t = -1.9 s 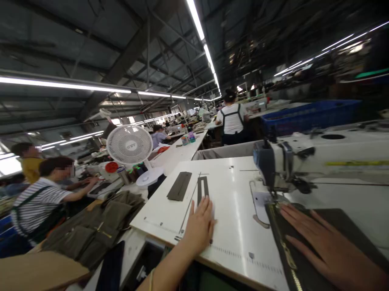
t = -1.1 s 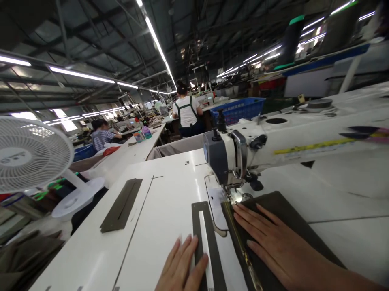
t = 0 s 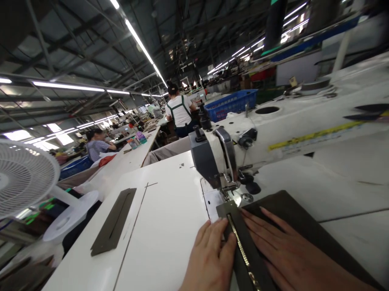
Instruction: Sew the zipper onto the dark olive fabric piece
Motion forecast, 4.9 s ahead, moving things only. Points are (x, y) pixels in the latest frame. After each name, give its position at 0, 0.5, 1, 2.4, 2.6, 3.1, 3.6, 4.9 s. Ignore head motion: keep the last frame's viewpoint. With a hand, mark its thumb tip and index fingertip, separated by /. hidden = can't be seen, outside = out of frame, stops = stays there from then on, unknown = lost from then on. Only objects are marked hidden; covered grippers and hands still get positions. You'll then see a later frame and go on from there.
dark olive fabric panel with brass zipper: (289, 241) (289, 230) (292, 233) (275, 211) (276, 210) (275, 210) (276, 214) (282, 218)
slotted olive fabric strip: (242, 247) (232, 232) (238, 229) (244, 221) (243, 221) (242, 221) (245, 227) (243, 225)
left hand: (232, 249)/(236, 234) (224, 239)/(232, 229) unknown
right hand: (265, 255)/(231, 224) (235, 241)/(225, 216) (247, 236)/(232, 216) (256, 229)/(232, 207) (255, 229)/(235, 207) (255, 230)/(234, 208) (259, 229)/(233, 205) unknown

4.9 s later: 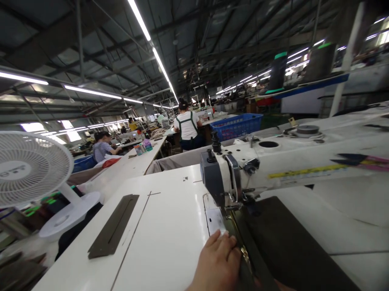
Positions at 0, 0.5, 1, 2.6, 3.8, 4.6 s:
dark olive fabric panel with brass zipper: (283, 247) (276, 235) (274, 229) (272, 224) (268, 213) (267, 211)
slotted olive fabric strip: (244, 249) (243, 239) (237, 227) (241, 230) (234, 219) (234, 218)
left hand: (240, 254)/(241, 254) (235, 236)/(238, 234) (231, 241)/(237, 228) (235, 247)/(245, 238) (232, 226)/(233, 226) (227, 228)/(230, 228)

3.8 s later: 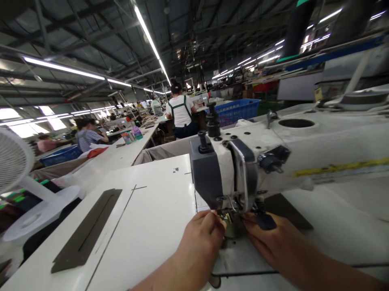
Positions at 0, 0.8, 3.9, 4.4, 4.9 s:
dark olive fabric panel with brass zipper: (274, 214) (271, 210) (309, 260) (304, 273) (299, 284)
slotted olive fabric strip: (231, 221) (230, 217) hidden hidden (279, 228)
left hand: (228, 230)/(229, 228) (221, 230)/(225, 230) (215, 246)/(224, 266) unknown

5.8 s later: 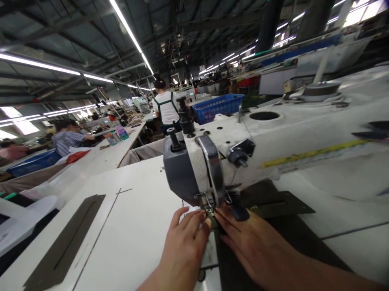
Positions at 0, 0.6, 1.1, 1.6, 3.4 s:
dark olive fabric panel with brass zipper: (274, 247) (266, 248) (261, 241) (260, 242) (255, 290)
slotted olive fabric strip: (264, 207) (261, 206) (257, 202) (257, 201) outside
left hand: (210, 230)/(215, 222) (214, 225)/(212, 224) (211, 224)/(210, 224) (210, 222)/(209, 224) outside
right hand: (226, 229)/(211, 217) (229, 228)/(210, 219) (225, 227)/(210, 215) (228, 217)/(212, 219) outside

